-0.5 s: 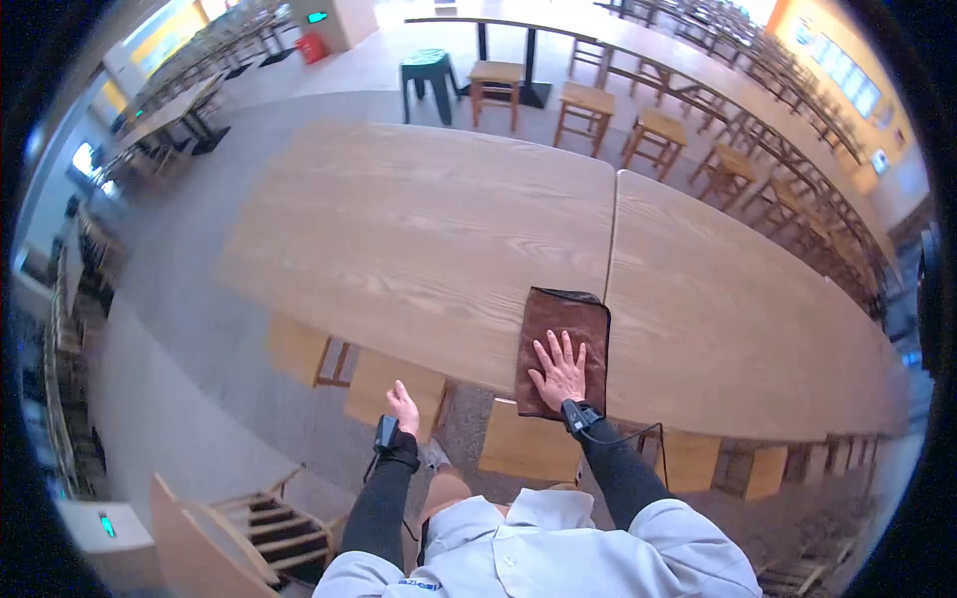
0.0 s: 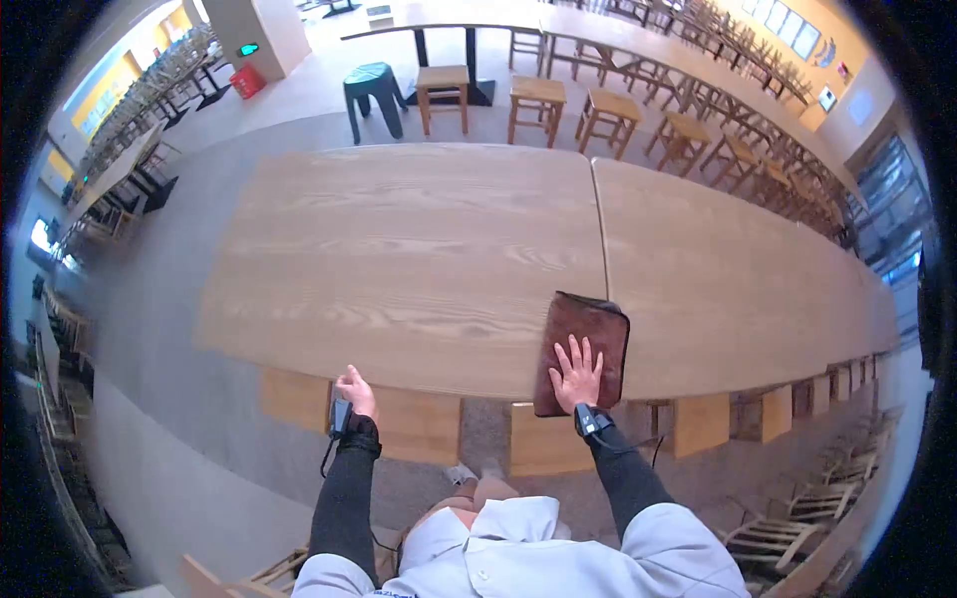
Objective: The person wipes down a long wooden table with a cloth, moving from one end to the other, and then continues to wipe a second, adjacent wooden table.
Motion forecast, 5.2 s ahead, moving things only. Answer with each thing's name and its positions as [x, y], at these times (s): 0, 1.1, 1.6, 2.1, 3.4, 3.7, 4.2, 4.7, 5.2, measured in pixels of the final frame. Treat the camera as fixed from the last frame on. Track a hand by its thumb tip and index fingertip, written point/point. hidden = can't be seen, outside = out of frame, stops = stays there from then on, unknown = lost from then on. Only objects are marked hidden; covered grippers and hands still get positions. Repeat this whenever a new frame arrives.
brown cleaning cloth: [582, 354] [574, 170] [564, 176] [539, 351] [531, 165] [499, 219] [463, 361] [457, 261] [469, 165]
left hand: [344, 366]/[349, 376] [329, 370]/[332, 393] [328, 376]/[336, 399] [341, 382]/[339, 401] [304, 370]/[313, 388] [308, 371]/[322, 390] [315, 361]/[334, 385] [310, 381]/[316, 388] [290, 366]/[307, 375]
right hand: [551, 371]/[559, 345] [556, 174]/[558, 157] [542, 187]/[546, 169] [510, 370]/[514, 342] [509, 154]/[515, 141] [473, 224]/[476, 204] [437, 390]/[433, 362] [434, 280]/[432, 258] [449, 163]/[454, 147]

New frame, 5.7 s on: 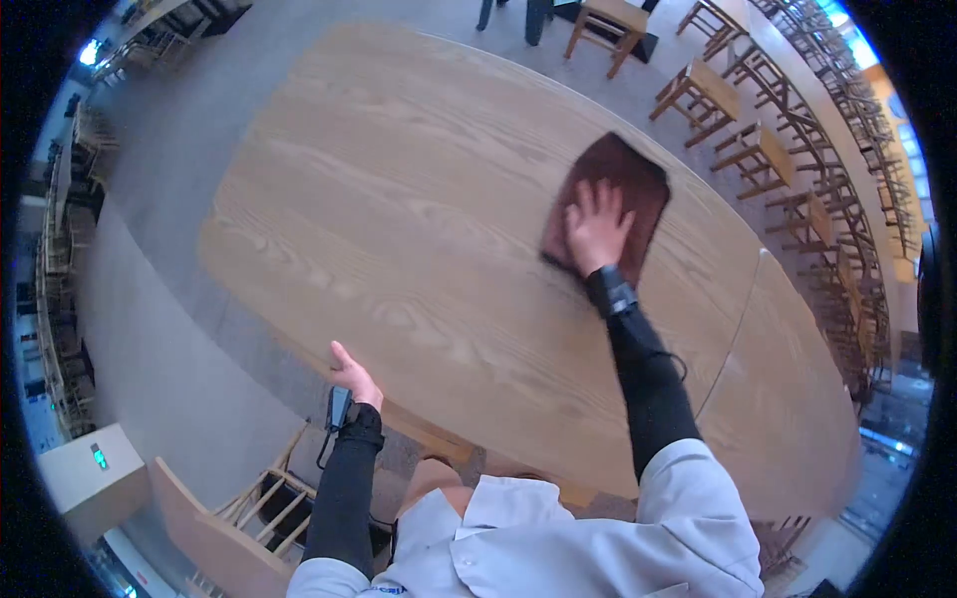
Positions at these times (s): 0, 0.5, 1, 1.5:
brown cleaning cloth: [606, 212] [469, 392] [658, 466] [531, 406]
left hand: [330, 343]/[339, 346] [334, 336]/[356, 354] [332, 332]/[357, 349] [345, 337]/[362, 360]
right hand: [572, 210]/[586, 185] [432, 410]/[438, 382] [624, 463]/[647, 449] [489, 411]/[509, 386]

